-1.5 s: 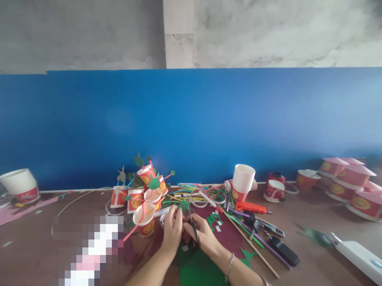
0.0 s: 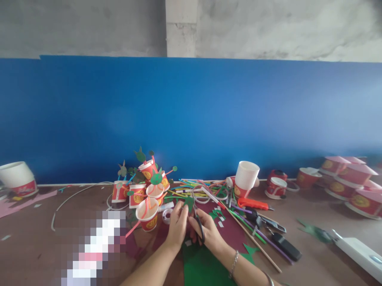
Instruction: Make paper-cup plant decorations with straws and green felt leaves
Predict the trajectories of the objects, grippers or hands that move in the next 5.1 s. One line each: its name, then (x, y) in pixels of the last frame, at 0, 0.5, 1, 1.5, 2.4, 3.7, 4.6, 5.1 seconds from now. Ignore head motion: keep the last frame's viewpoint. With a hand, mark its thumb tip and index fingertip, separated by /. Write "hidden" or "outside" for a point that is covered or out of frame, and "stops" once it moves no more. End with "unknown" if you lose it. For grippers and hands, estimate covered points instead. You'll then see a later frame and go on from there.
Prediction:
left hand: (189, 206)/(188, 213) (186, 204)/(186, 213) (186, 204)/(184, 213) (185, 204)/(183, 213) (181, 201)/(180, 212) (187, 205)/(186, 207) (185, 202)/(183, 212) (189, 204)/(185, 215)

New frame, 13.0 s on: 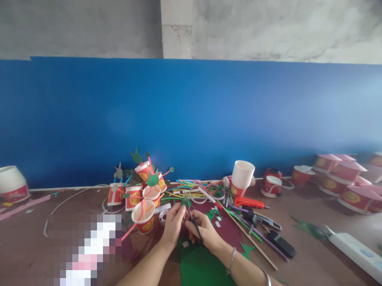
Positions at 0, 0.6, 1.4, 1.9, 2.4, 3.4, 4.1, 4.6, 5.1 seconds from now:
black-handled scissors: (192, 218) (192, 218) (192, 218) (193, 218) (192, 217) (191, 218) (191, 219) (191, 219) (206, 199)
left hand: (186, 206)/(184, 216) (186, 206)/(183, 215) (182, 204)/(180, 213) (183, 204)/(181, 215) (183, 204)/(181, 215) (181, 203)/(178, 214) (180, 202)/(178, 214) (178, 202)/(177, 213) (186, 205)/(187, 214)
right hand: (183, 223)/(187, 223) (183, 223)/(187, 224) (183, 223)/(188, 224) (183, 222)/(188, 223) (183, 222)/(188, 223) (182, 222)/(187, 225) (182, 223)/(187, 226) (182, 225)/(187, 228) (200, 200)/(202, 208)

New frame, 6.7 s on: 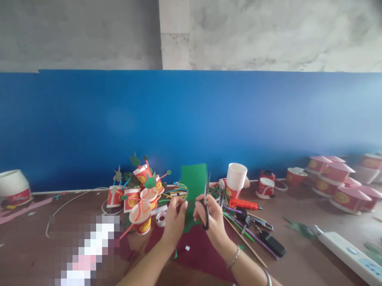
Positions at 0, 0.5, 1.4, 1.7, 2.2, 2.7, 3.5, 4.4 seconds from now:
black-handled scissors: (206, 203) (192, 218) (190, 220) (190, 219) (191, 217) (194, 217) (198, 216) (200, 213)
large green felt sheet: (194, 191) (151, 186) (162, 188) (166, 187) (174, 189) (179, 189) (183, 190) (184, 190)
left hand: (185, 203)/(186, 205) (158, 198)/(160, 199) (167, 199)/(169, 202) (169, 199)/(171, 201) (175, 199)/(175, 208) (180, 200)/(179, 209) (182, 202)/(182, 209) (182, 203)/(181, 211)
right hand: (195, 202)/(198, 203) (186, 222)/(189, 221) (181, 226)/(185, 230) (182, 224)/(185, 228) (183, 224)/(188, 229) (185, 223)/(191, 229) (192, 221)/(193, 221) (196, 221)/(193, 196)

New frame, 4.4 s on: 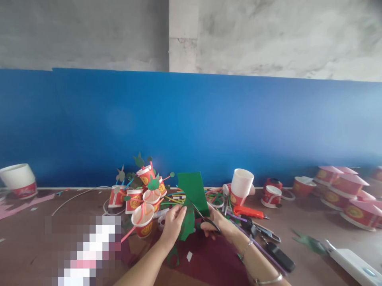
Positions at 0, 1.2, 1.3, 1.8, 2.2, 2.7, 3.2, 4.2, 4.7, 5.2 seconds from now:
black-handled scissors: (204, 219) (207, 219) (207, 219) (211, 222) (213, 223) (216, 225) (211, 212) (211, 203) (214, 204) (195, 218)
large green felt sheet: (193, 195) (190, 194) (197, 198) (203, 202) (205, 211) (205, 216) (212, 219) (209, 202) (211, 204) (211, 204)
rounded green felt cutout: hidden hidden hidden hidden hidden (194, 235) (197, 234) (187, 204) (190, 209) (184, 207)
left hand: (186, 207)/(184, 216) (183, 206)/(181, 214) (189, 210)/(185, 218) (196, 214)/(193, 222) (197, 218)/(195, 221) (199, 220)/(200, 224) (201, 221)/(202, 226) (188, 210)/(185, 212) (197, 217)/(197, 218) unknown
right hand: (200, 227)/(196, 201) (210, 225)/(205, 229) (211, 224)/(205, 229) (216, 225)/(209, 231) (217, 227)/(212, 233) (217, 231)/(213, 235) (212, 220)/(207, 219) (208, 212)/(208, 206) (203, 206)/(207, 202) (188, 220)/(189, 225)

